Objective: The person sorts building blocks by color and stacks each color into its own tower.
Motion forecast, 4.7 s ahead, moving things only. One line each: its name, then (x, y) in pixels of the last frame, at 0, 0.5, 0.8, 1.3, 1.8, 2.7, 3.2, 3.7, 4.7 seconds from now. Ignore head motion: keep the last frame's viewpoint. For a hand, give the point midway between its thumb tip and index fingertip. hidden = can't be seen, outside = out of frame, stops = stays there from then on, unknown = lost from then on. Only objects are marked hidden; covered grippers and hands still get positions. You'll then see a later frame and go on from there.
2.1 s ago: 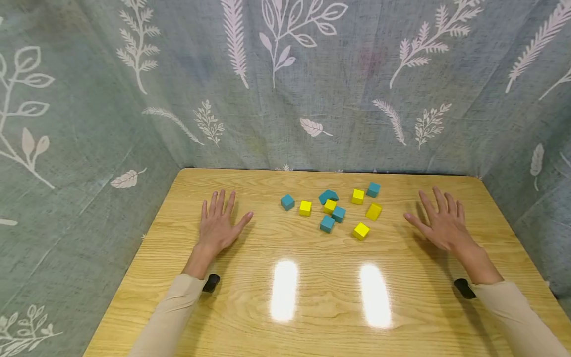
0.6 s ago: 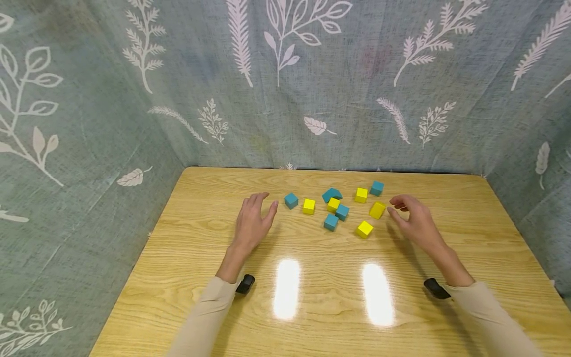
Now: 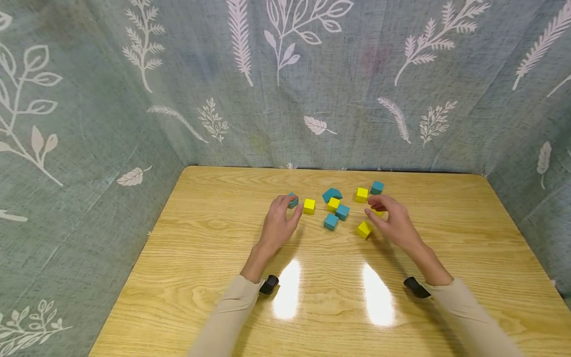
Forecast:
blue cube block: (331, 222) (331, 222) (331, 222) (330, 224) (327, 225) (307, 233) (292, 239) (283, 241) (278, 241)
left hand: (293, 203) (312, 210) (319, 213) (323, 218) (321, 221) (301, 231) (285, 239) (277, 242) (274, 244)
right hand: (361, 207) (342, 213) (333, 220) (327, 226) (321, 230) (302, 235) (286, 243) (278, 245) (276, 244)

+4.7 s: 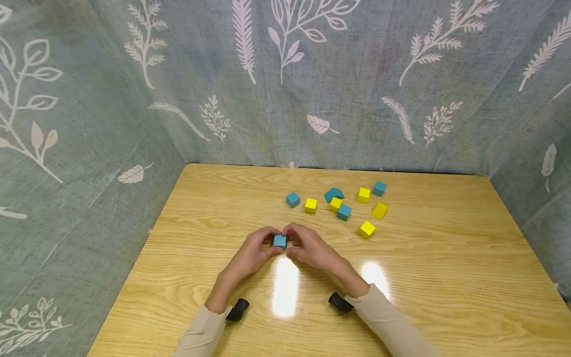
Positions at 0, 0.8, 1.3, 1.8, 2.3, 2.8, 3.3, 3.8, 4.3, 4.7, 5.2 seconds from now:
blue cube block: (344, 212) (344, 212) (343, 212) (343, 213) (338, 218) (324, 224) (307, 230) (294, 239) stops
right hand: (277, 244) (311, 221) (330, 212) (335, 214) (331, 219) (319, 225) (302, 231) (290, 240) (288, 244) (288, 244) (286, 232)

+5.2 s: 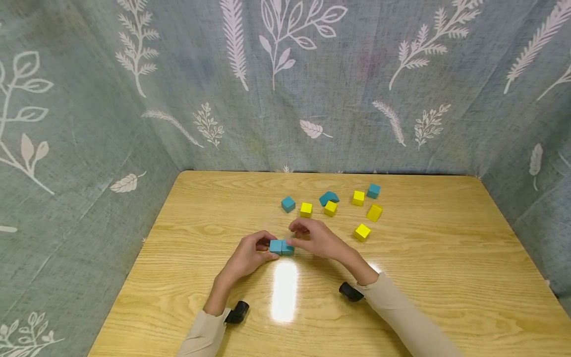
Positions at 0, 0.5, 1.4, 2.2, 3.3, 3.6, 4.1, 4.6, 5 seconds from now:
blue cube block: (288, 204) (288, 204) (287, 203) (289, 210) (284, 239) (280, 242) (276, 241) stops
right hand: (282, 237) (280, 210) (276, 203) (280, 212) (277, 242) (274, 245) stops

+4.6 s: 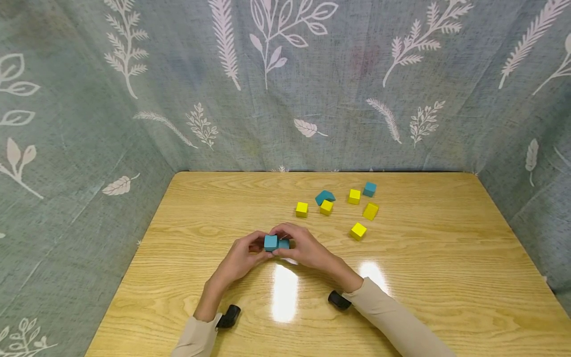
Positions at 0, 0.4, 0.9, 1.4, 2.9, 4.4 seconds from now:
right hand: (264, 246) (264, 246) (269, 247) (269, 248) (329, 199) (362, 189)

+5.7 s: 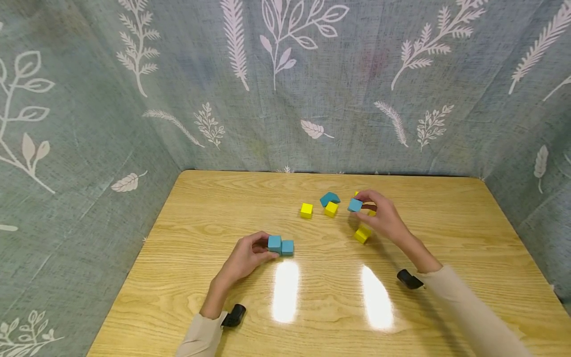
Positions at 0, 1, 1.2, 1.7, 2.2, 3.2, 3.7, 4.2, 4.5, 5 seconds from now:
blue cube block: (355, 206) (320, 224) (313, 228) (297, 236) (287, 242) stops
right hand: (349, 208) (312, 226) (305, 230) (287, 239) (278, 245) (286, 236) (300, 217) (315, 196) (323, 192) (324, 199)

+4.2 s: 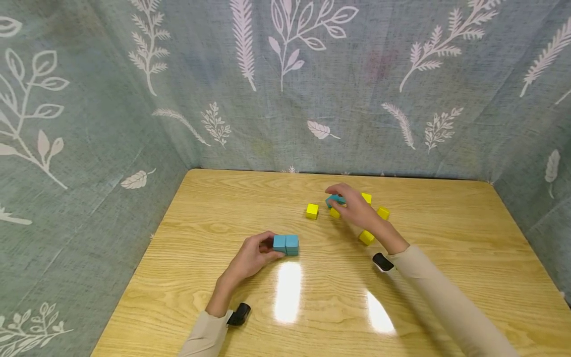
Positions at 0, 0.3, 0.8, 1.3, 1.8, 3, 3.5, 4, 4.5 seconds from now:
blue triangular block: (335, 199) (335, 199) (334, 201) (339, 200) (340, 202) (309, 227) (293, 235) (286, 238) (287, 238)
right hand: (321, 197) (328, 193) (329, 201) (334, 200) (334, 203) (304, 229) (285, 237) (278, 240) (277, 240)

